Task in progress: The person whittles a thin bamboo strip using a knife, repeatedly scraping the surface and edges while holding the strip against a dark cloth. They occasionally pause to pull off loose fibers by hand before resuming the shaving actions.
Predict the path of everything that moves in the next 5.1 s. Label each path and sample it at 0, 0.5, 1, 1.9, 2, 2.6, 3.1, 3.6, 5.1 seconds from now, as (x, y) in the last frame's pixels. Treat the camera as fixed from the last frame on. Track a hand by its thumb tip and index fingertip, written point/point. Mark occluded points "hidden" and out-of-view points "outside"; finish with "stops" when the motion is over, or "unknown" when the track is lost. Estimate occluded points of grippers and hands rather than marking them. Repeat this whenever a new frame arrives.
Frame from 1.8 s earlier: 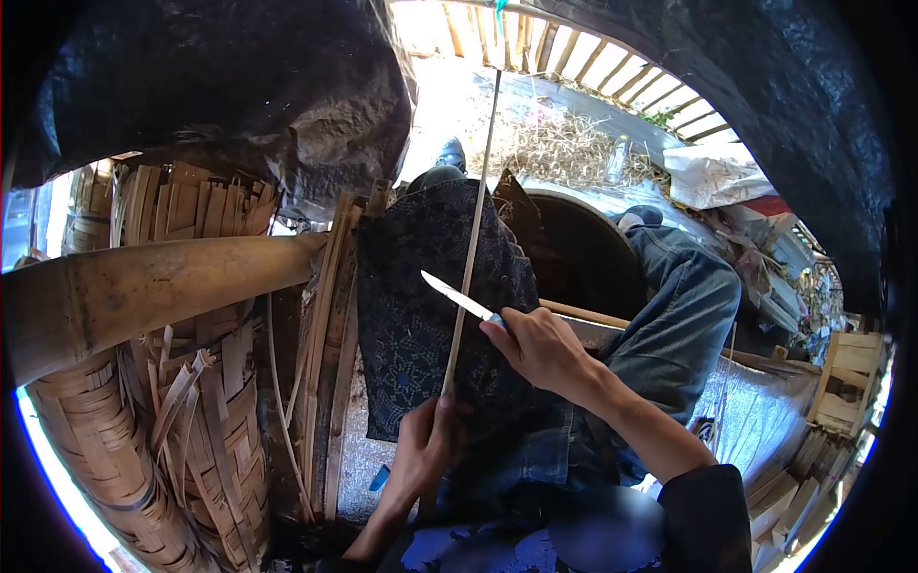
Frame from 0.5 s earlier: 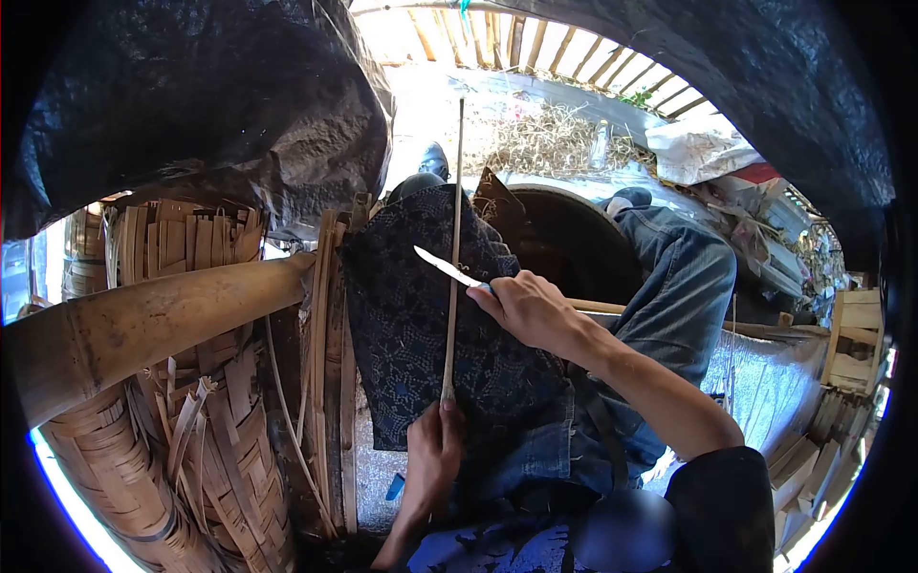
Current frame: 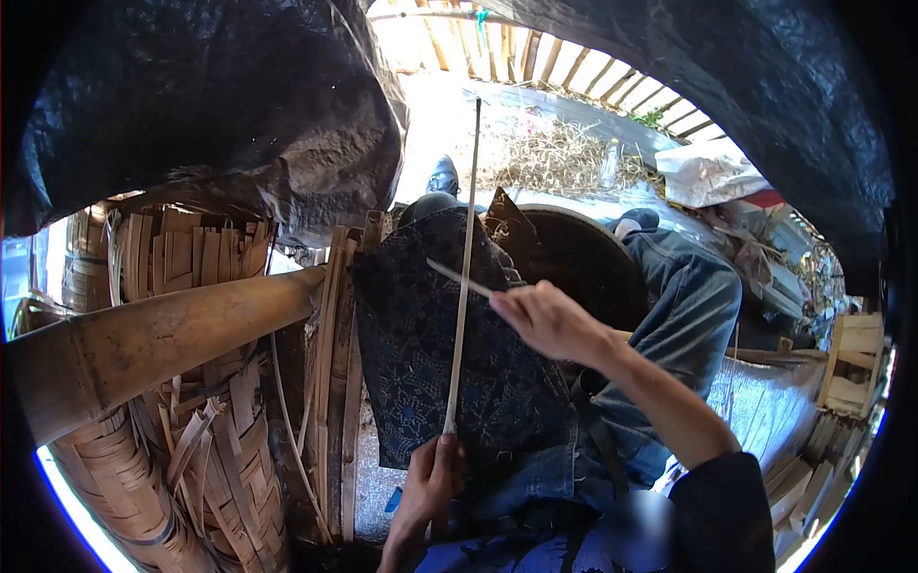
thin bamboo strip: (463, 297) (453, 329) (453, 360) (454, 349) (453, 354) (446, 374) (447, 378) (448, 385) (456, 324)
knife with blue handle: (480, 289) (471, 306) (471, 251) (478, 293) (478, 295) (472, 270) (461, 254) (482, 275) (510, 235)
left hand: (443, 434)/(461, 456) (440, 463)/(456, 485) (443, 523)/(448, 514) (443, 469)/(451, 485) (443, 475)/(453, 491) (434, 504)/(444, 525) (430, 514)/(441, 529) (432, 529)/(443, 546) (447, 446)/(467, 458)
right hand: (495, 299)/(521, 318) (478, 319)/(517, 333) (480, 268)/(506, 286) (493, 311)/(527, 326) (489, 307)/(523, 323) (483, 276)/(518, 297) (474, 267)/(505, 280) (490, 284)/(516, 298) (512, 242)/(515, 248)

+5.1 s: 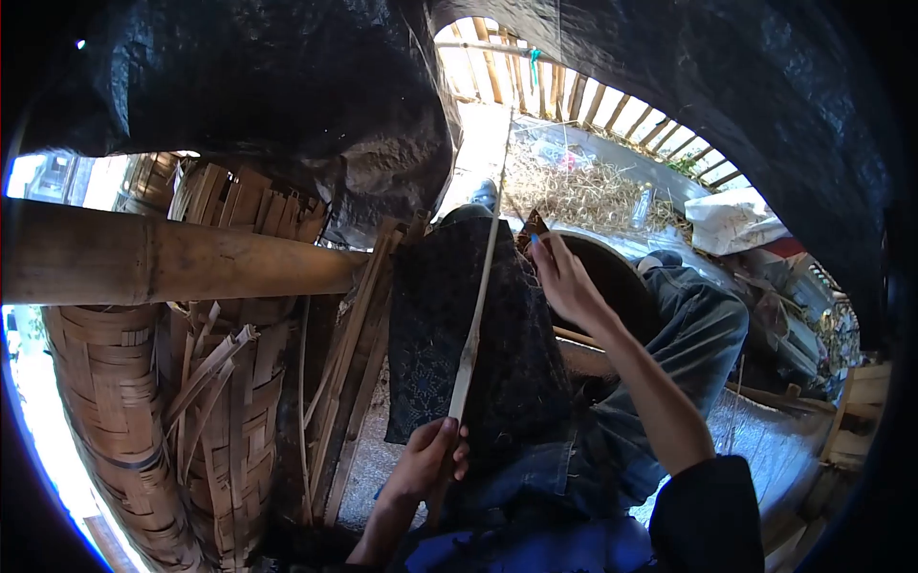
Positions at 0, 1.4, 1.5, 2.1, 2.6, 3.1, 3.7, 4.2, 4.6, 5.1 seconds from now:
thin bamboo strip: (479, 308) (485, 302) (489, 301) (486, 303) (485, 294) (480, 319) (483, 320) (480, 328) (472, 346) (475, 335)
knife with blue handle: (535, 238) (498, 323) (503, 302) (509, 278) (501, 281) (498, 316) (513, 272) (500, 304) (510, 265) (545, 191)
left hand: (451, 418)/(467, 435) (457, 408)/(467, 424) (458, 411)/(469, 427) (454, 412)/(464, 429) (440, 429)/(449, 444) (435, 463)/(442, 476) (445, 445)/(460, 456) (441, 431)/(455, 455) (418, 472)/(430, 493) (405, 487)/(409, 514)
right hand: (536, 242)/(538, 251) (505, 333)/(533, 345) (507, 317)/(534, 332) (515, 292)/(537, 309) (511, 290)/(535, 306) (506, 328)/(535, 340) (518, 286)/(541, 303) (510, 314)/(541, 337) (517, 282)/(536, 298) (552, 194)/(558, 196)

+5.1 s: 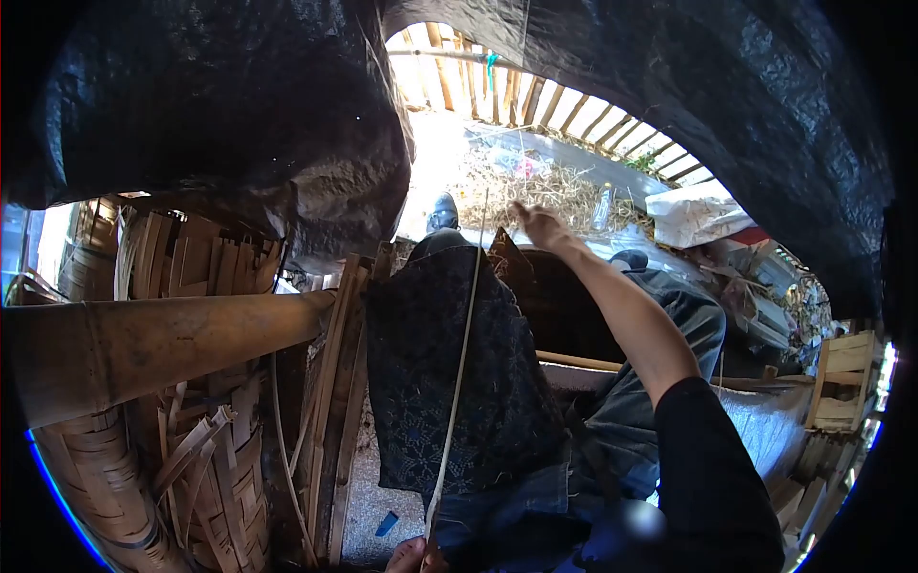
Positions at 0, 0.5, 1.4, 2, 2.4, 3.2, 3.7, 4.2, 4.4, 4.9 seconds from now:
thin bamboo strip: (460, 375) (483, 346) (494, 349) (492, 352) (490, 348) (466, 341) (467, 361) stops
knife with blue handle: (512, 208) (520, 354) (513, 359) (509, 325) (507, 324) (485, 322) (491, 333) (492, 342) (486, 337) (490, 278)
left hand: (418, 536)/(429, 560) (470, 449)/(465, 467) (483, 454)/(471, 471) (480, 454)/(469, 472) (479, 454)/(471, 474) (459, 470)/(450, 479) (446, 472)/(464, 491) (445, 469)/(462, 489) (440, 468)/(457, 487) (441, 477)/(458, 498)
right hand: (521, 212)/(526, 212) (539, 363)/(554, 373) (523, 373)/(545, 386) (521, 333)/(540, 355) (514, 333)/(534, 352) (499, 337)/(521, 355) (505, 344)/(532, 357) (506, 349)/(535, 361) (500, 350)/(528, 357) (498, 291)/(516, 309)

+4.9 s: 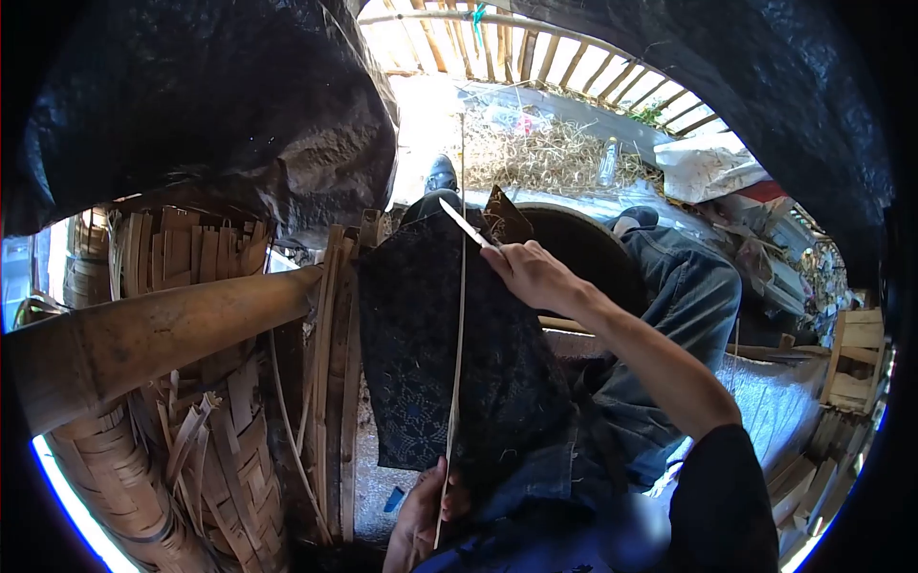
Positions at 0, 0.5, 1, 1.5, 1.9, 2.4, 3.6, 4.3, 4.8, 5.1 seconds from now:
thin bamboo strip: (460, 329) (455, 322) (461, 319) (460, 316) (459, 324) (458, 326) (454, 333) (455, 355) (458, 333) (449, 356)
knife with blue handle: (479, 239) (477, 295) (480, 287) (476, 281) (470, 214) (465, 182) (477, 334) (473, 251) (475, 263) (474, 253)
left hand: (434, 456)/(452, 478) (433, 451)/(450, 473) (435, 450)/(451, 474) (434, 452)/(450, 476) (436, 460)/(453, 481) (429, 481)/(444, 501) (429, 436)/(452, 469) (425, 476)/(438, 509) (427, 460)/(446, 479) (411, 492)/(428, 511)
right hand: (489, 253)/(510, 272) (491, 307)/(525, 320) (492, 295)/(526, 315) (492, 291)/(528, 305) (477, 224)/(500, 253) (470, 182)/(492, 212) (491, 348)/(521, 354) (481, 263)/(506, 281) (485, 274)/(512, 295) (485, 266)/(509, 282)

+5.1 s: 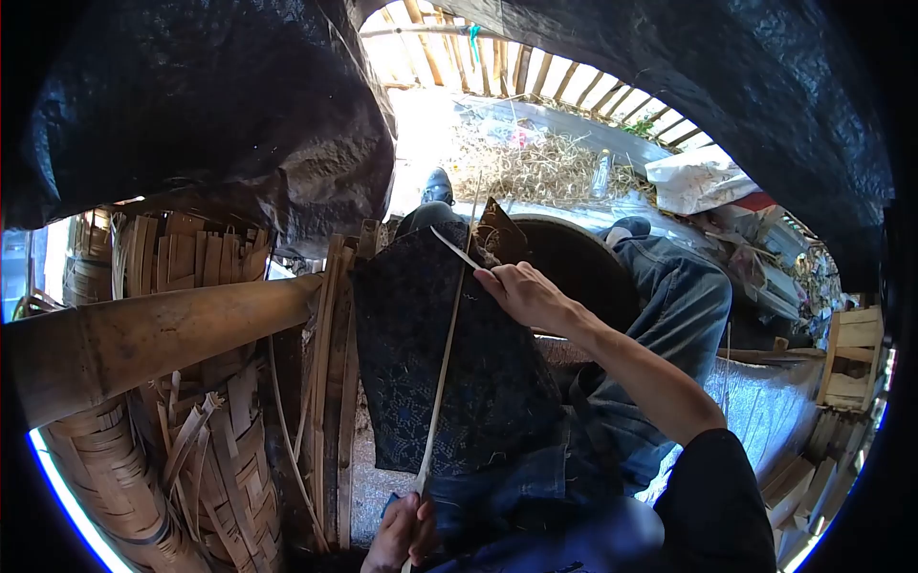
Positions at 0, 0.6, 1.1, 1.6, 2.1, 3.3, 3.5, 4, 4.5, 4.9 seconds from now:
thin bamboo strip: (446, 361) (435, 379) (441, 379) (446, 370) (454, 360) (473, 350) (471, 344) (475, 349) (466, 341) (468, 344)
knife with blue handle: (470, 262) (462, 228) (497, 203) (536, 172) (527, 188) (473, 336) (470, 339) (504, 301) (480, 354) (483, 345)
left hand: (410, 494)/(427, 512) (392, 532)/(403, 554) (387, 528)/(401, 552) (399, 527)/(409, 550) (409, 515)/(425, 534) (460, 440)/(464, 453) (456, 438)/(464, 454) (462, 437)/(466, 452) (462, 442)/(449, 454) (468, 439)/(454, 452)
right hand: (481, 274)/(503, 290) (469, 235)/(488, 258) (497, 205)/(516, 221) (534, 185)/(552, 200) (527, 199)/(539, 208) (485, 350)/(515, 356) (485, 359)/(517, 364) (509, 318)/(530, 333) (492, 372)/(526, 385) (493, 359)/(526, 374)

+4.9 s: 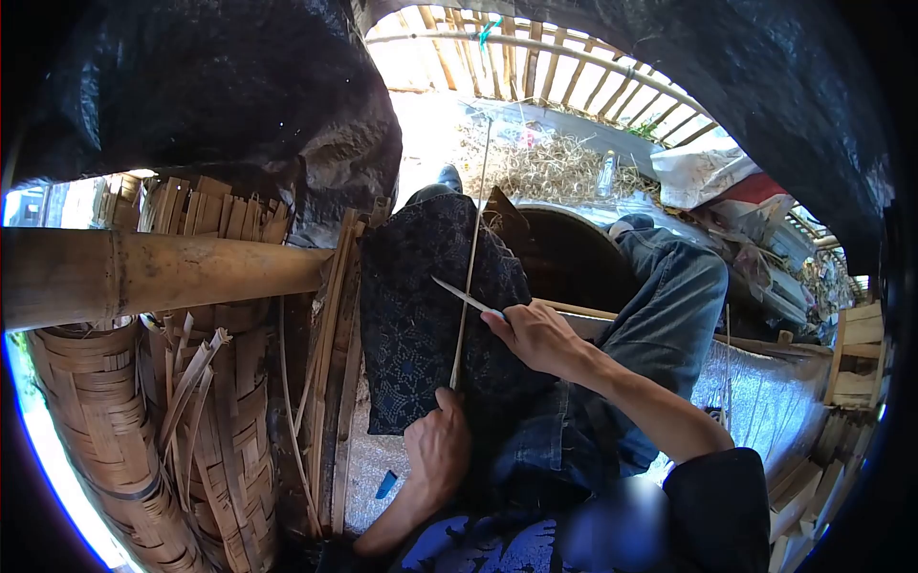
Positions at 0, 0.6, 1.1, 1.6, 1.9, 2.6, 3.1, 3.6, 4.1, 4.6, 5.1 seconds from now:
thin bamboo strip: (465, 304) (471, 301) (470, 289) (464, 319) (463, 328) (435, 292) (444, 312) (442, 333) (443, 318) (457, 287) (456, 284)
knife with blue handle: (479, 305) (487, 295) (484, 263) (478, 274) (477, 265) (502, 222) (465, 267) (470, 235) (534, 189) (476, 305) (471, 268)
left hand: (461, 398)/(448, 412) (463, 404)/(449, 414) (451, 403)/(440, 414) (449, 444)/(438, 450) (446, 460)/(432, 465) (419, 444)/(425, 448) (407, 415)/(434, 421) (399, 464)/(423, 462) (412, 442)/(431, 446) (438, 383)/(444, 388) (432, 387)/(446, 396)
right hand: (487, 317)/(520, 337) (495, 307)/(523, 335) (495, 276)/(515, 308) (487, 287)/(517, 314) (484, 275)/(511, 301) (509, 223)/(515, 260) (476, 279)/(503, 294) (478, 245)/(505, 267) (529, 188)/(538, 214) (488, 319)/(512, 326) (483, 284)/(509, 300)

